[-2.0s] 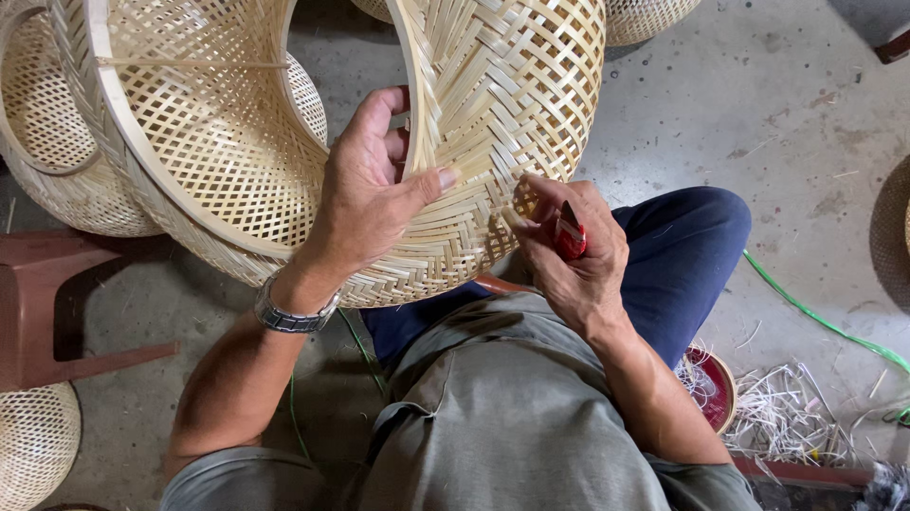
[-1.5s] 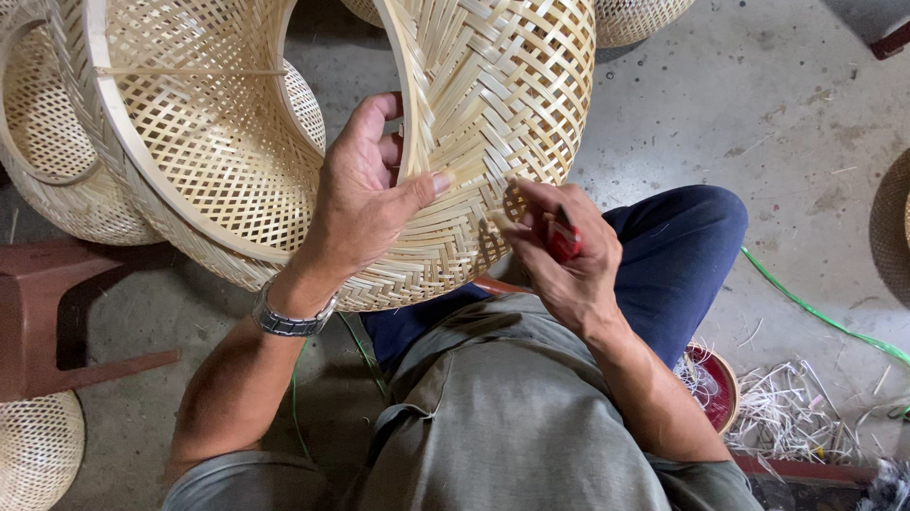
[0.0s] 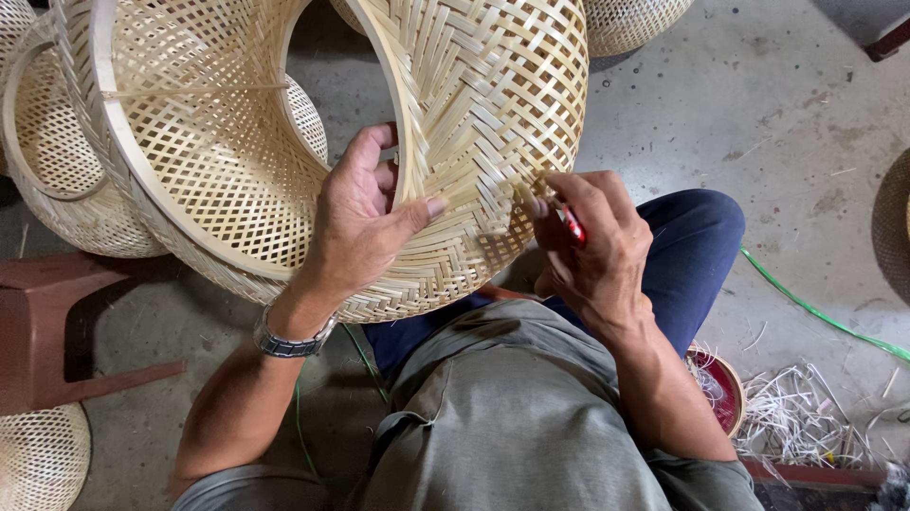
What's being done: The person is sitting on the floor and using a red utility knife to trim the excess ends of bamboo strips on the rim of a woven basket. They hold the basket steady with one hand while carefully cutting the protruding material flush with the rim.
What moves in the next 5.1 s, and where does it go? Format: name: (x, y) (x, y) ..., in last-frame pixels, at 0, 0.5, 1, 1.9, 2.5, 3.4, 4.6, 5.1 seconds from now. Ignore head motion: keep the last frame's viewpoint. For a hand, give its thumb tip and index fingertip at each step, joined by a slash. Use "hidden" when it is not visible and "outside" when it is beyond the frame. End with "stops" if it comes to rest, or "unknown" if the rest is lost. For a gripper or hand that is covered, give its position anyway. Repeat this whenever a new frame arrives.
large woven bamboo basket: (321, 121) (325, 120) (329, 120) (376, 120) (397, 118) (246, 73) (185, 67) (182, 53)
red knife with wooden handle: (572, 227) (547, 248) (618, 193) (620, 212) (645, 222) (600, 132) (529, 156) (554, 222)
left hand: (442, 198)/(422, 134) (445, 206)/(430, 145) (441, 213)/(427, 146) (498, 236)/(481, 203) (454, 118)/(510, 95) (395, 85)/(369, 52) (365, 122)/(306, 56) (342, 108)/(283, 36)
right hand: (534, 209)/(549, 173) (536, 241)/(544, 189) (549, 210)/(627, 119) (554, 209)/(650, 115) (561, 222)/(653, 135) (545, 127)/(600, 57) (469, 158)/(504, 77) (547, 202)/(535, 197)

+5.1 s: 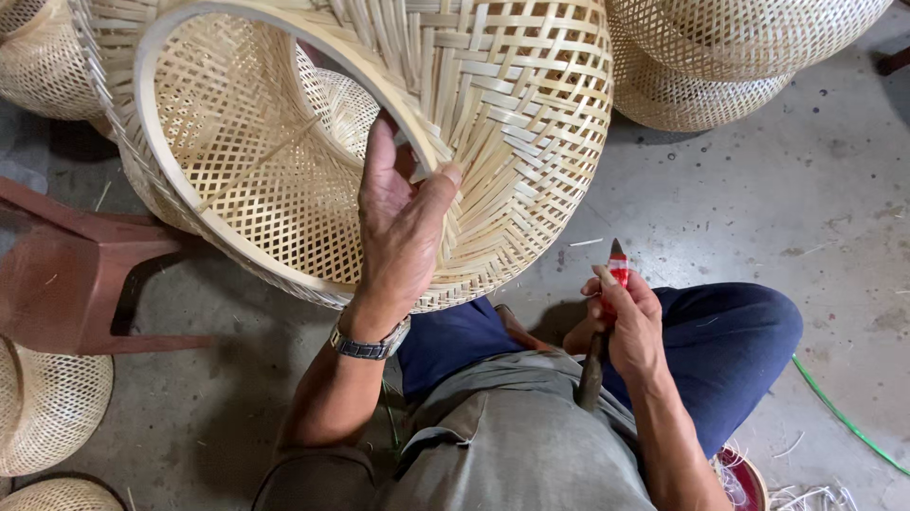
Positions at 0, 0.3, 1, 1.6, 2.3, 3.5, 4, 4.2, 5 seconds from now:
large woven bamboo basket: (344, 106) (345, 111) (315, 102) (322, 104) (312, 103) (318, 103) (326, 103) stops
red knife with wooden handle: (611, 295) (620, 271) (557, 197) (562, 186) (553, 200) (539, 202) (535, 245) (532, 250) (537, 240)
left hand: (457, 169)/(425, 104) (466, 176)/(422, 102) (499, 176)/(457, 105) (512, 187)/(474, 118) (502, 196)/(464, 129) (475, 198)/(460, 128) (471, 189)/(471, 130) stops
right hand: (608, 275)/(596, 266) (612, 262)/(598, 242) (557, 210)/(551, 206) (560, 204)/(555, 196) (559, 193)/(546, 223) (539, 211)/(527, 232) (546, 210)/(518, 229) (542, 209)/(513, 230) (541, 207)/(519, 225)

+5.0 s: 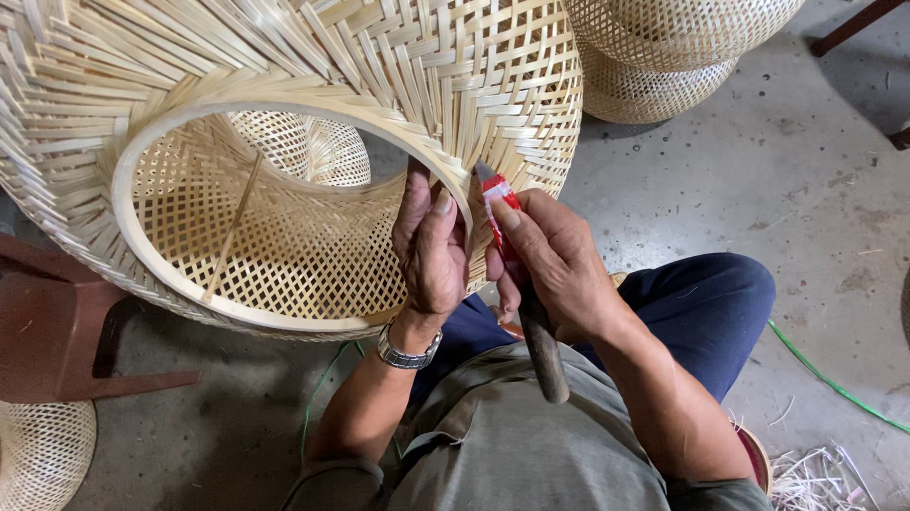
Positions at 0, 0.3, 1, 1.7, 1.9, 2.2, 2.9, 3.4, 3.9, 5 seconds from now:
large woven bamboo basket: (282, 139) (280, 138) (277, 138) (279, 130) (302, 125) (297, 127) (321, 122) (435, 127) (573, 138) (614, 153)
red knife with wooden handle: (509, 241) (501, 199) (501, 201) (492, 207) (503, 215) (504, 208) (547, 216) (670, 246) (787, 288) (762, 298)
left hand: (440, 201)/(433, 141) (436, 199)/(425, 143) (436, 197)/(419, 141) (454, 202)/(404, 135) (450, 195)/(395, 131) (456, 191)/(396, 132) (465, 194)/(416, 127) (546, 205)/(549, 153) (665, 238)/(689, 191) (703, 249)/(726, 220)
right hand: (506, 209)/(489, 230) (494, 215)/(506, 224) (495, 216)/(515, 229) (489, 209)/(490, 232) (498, 219)/(501, 243) (500, 220)/(500, 232) (533, 223)/(537, 221) (617, 245)/(652, 195) (773, 289)/(775, 256) (717, 303)/(740, 256)

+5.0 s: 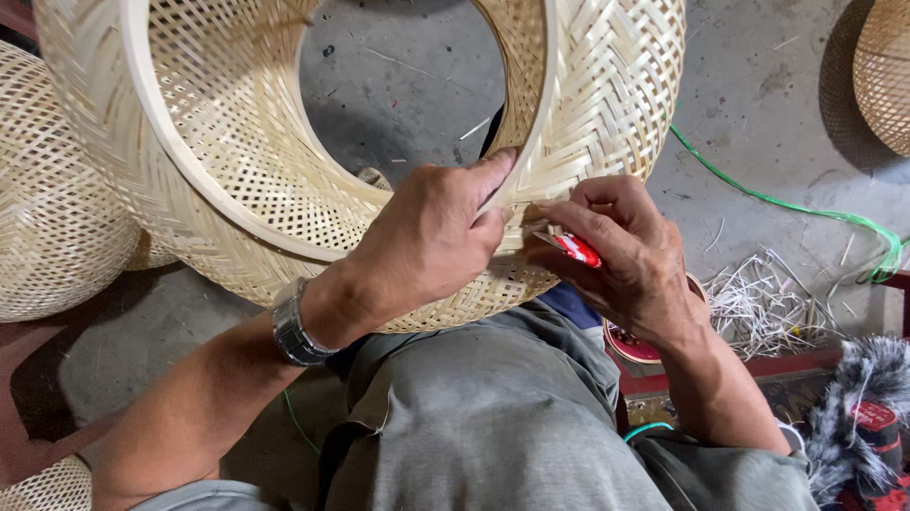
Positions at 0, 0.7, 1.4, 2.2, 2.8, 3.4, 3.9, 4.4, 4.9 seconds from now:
large woven bamboo basket: (358, 99) (361, 77) (361, 81) (368, 78) (363, 69) (360, 69) (367, 65) (360, 73) (364, 75)
red knife with wooden handle: (577, 248) (589, 241) (626, 244) (600, 243) (600, 242) (594, 239) stops
left hand: (503, 205)/(528, 156) (524, 217)/(536, 165) (528, 207)/(542, 167) (519, 204)/(537, 151) (527, 208)/(549, 150) (525, 211)/(550, 147) (525, 216)/(544, 164) (522, 208)/(547, 145) (520, 209)/(552, 143)
right hand: (537, 260)/(544, 205) (547, 258)/(546, 203) (557, 251)/(579, 200) (593, 263)/(604, 220) (599, 257)/(627, 254) (593, 256)/(624, 243) (600, 263)/(627, 237) (592, 254)/(611, 200) (588, 253)/(611, 198)

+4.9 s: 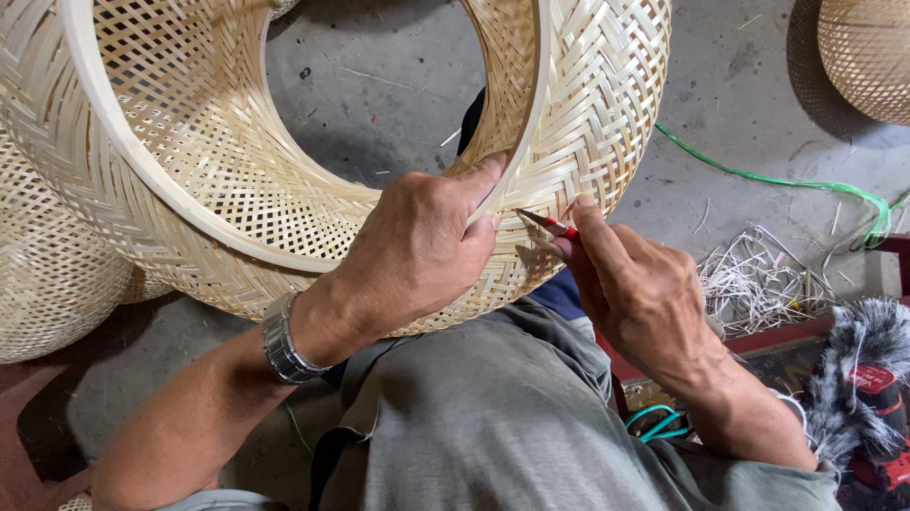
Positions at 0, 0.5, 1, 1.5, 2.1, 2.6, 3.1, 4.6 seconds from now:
large woven bamboo basket: (320, 97) (324, 100) (320, 101) (320, 100) (325, 100) (318, 100) (321, 104) (338, 92)
red knife with wooden handle: (564, 231) (558, 229) (555, 229) (576, 249) (569, 251) (561, 235) (582, 227) (649, 154)
left hand: (487, 214)/(513, 147) (491, 216)/(503, 144) (483, 214)/(505, 146) (483, 214)/(500, 150) (477, 210)/(500, 159) (491, 212)/(508, 157) (482, 207)/(513, 158) (485, 193)/(470, 185)
right hand: (562, 252)/(578, 196) (565, 249)/(578, 211) (562, 252)/(568, 209) (548, 266)/(535, 211) (551, 271)/(526, 207) (542, 259)/(513, 206) (548, 249)/(528, 193) (581, 181)/(654, 57)

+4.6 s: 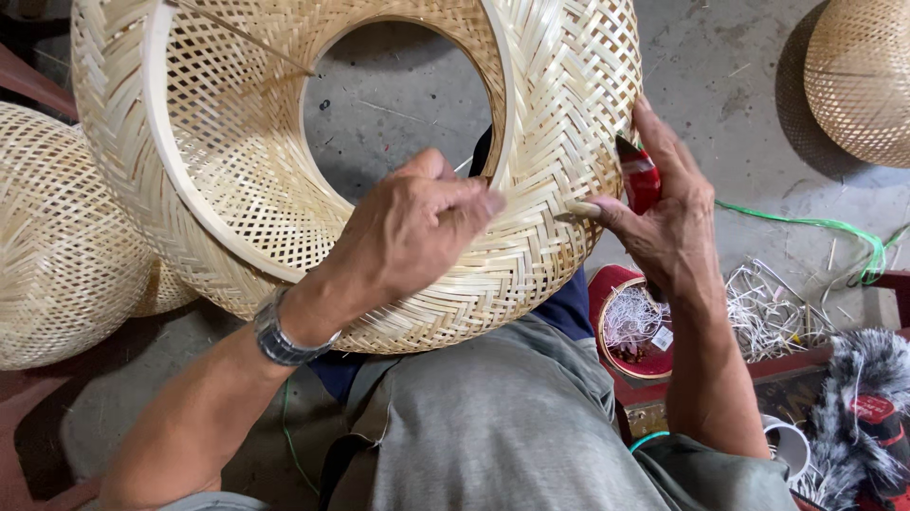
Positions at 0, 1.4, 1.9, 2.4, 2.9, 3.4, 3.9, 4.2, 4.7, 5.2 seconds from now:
large woven bamboo basket: (358, 125) (4, 105) (11, 65) outside outside outside outside outside outside (175, 75)
red knife with wooden handle: (640, 182) (436, 6) (384, 109) (376, 130) (362, 116) (329, 78) (319, 70) (310, 67) (318, 77) (364, 108)
left hand: (489, 216)/(476, 209) (197, 76)/(208, 26) (191, 35)/outside (176, 29)/(189, 16) (174, 20)/outside (187, 35)/outside (199, 38)/(214, 5) (208, 43)/(214, 2) (211, 50)/outside (351, 130)/(299, 35)
right hand: (578, 206)/(640, 97) (418, 18)/outside (389, 127)/(368, 50) (379, 150)/(359, 109) (364, 136)/(352, 102) (338, 114)/(319, 32) (334, 105)/(319, 31) (365, 87)/(322, 29) (334, 111)/(310, 36) (383, 137)/(364, 77)

